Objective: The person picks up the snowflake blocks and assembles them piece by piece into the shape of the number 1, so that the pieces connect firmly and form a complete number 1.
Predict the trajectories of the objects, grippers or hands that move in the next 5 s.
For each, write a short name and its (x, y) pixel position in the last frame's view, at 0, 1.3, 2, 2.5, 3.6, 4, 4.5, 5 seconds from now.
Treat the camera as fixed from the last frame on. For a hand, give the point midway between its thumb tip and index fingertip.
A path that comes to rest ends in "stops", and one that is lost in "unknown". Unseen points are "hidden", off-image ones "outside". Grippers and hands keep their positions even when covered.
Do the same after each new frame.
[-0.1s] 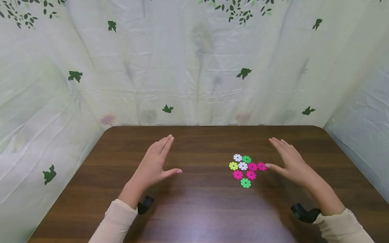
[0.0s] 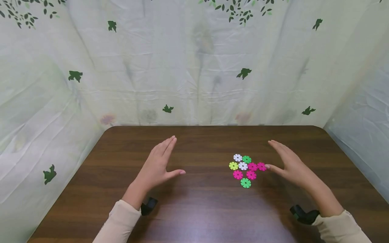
pink snowflake block: (238, 175) (238, 175) (238, 175) (238, 175) (236, 174) (231, 166) (216, 159) (209, 159)
pink snowflake block: (262, 166) (262, 166) (262, 166) (262, 166) (263, 169) (262, 166) (254, 159) (238, 155)
left hand: (175, 156) (215, 170) (226, 175) (230, 175) (232, 175) (227, 167) (212, 160) (204, 161)
right hand: (260, 154) (256, 166) (255, 167) (256, 168) (257, 169) (256, 165) (249, 159) (235, 157)

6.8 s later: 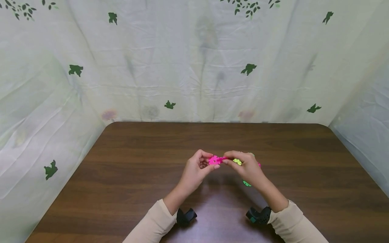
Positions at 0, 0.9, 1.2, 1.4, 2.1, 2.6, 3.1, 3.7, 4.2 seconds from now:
right hand: (217, 161) (214, 161) (217, 159) (224, 157) (248, 159) (251, 164) (249, 166) (251, 163) (250, 159)

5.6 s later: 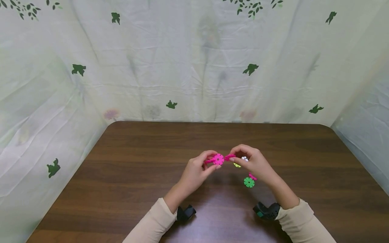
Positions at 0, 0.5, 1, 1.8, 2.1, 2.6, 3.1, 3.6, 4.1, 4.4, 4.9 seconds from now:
pink snowflake block: (218, 159) (219, 161) (219, 162) (219, 162) (219, 162) (217, 164) (215, 166) stops
pink snowflake block: (230, 157) (228, 158) (228, 159) (228, 159) (227, 160) (225, 163) (223, 164) (222, 163) stops
right hand: (224, 158) (223, 160) (222, 161) (222, 160) (224, 159) (222, 160) (220, 161) (235, 153) (247, 162) (247, 168) (246, 173)

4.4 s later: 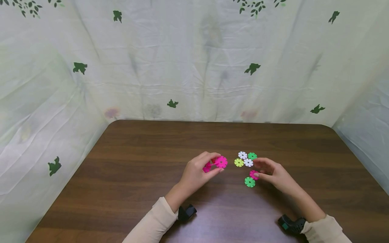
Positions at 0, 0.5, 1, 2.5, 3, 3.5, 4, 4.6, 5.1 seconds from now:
pink snowflake block: (221, 162) (221, 163) (221, 163) (222, 165) (222, 165) (222, 164) (223, 165) (220, 168) (218, 170)
pink snowflake block: (255, 175) (255, 175) (256, 172) (234, 162) (231, 162) (231, 162) (231, 164) (228, 167) (226, 169)
right hand: (248, 168) (247, 173) (248, 170) (229, 163) (227, 164) (225, 164) (226, 164) (223, 165) (221, 165)

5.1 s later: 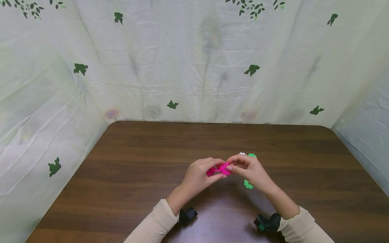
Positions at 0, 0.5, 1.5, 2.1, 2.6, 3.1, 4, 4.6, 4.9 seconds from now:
green snowflake block: (249, 184) (249, 184) (249, 184) (249, 183) (246, 175) (240, 165) (232, 165) stops
right hand: (221, 166) (230, 163) (239, 179) (240, 182) (239, 173) (234, 165) (228, 169) stops

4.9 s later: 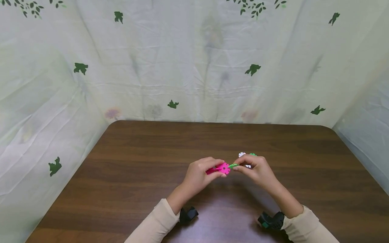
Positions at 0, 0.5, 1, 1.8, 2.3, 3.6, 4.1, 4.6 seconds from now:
pink snowflake block: (216, 169) (217, 170) (217, 169) hidden hidden (207, 168) stops
pink snowflake block: (224, 169) (224, 170) (225, 168) (220, 170) (217, 170) (213, 166) stops
green snowflake block: (233, 165) (232, 166) (233, 165) (229, 168) (226, 168) (221, 164) stops
right hand: (227, 168) (227, 169) (229, 167) (224, 167) (227, 162) (248, 155) stops

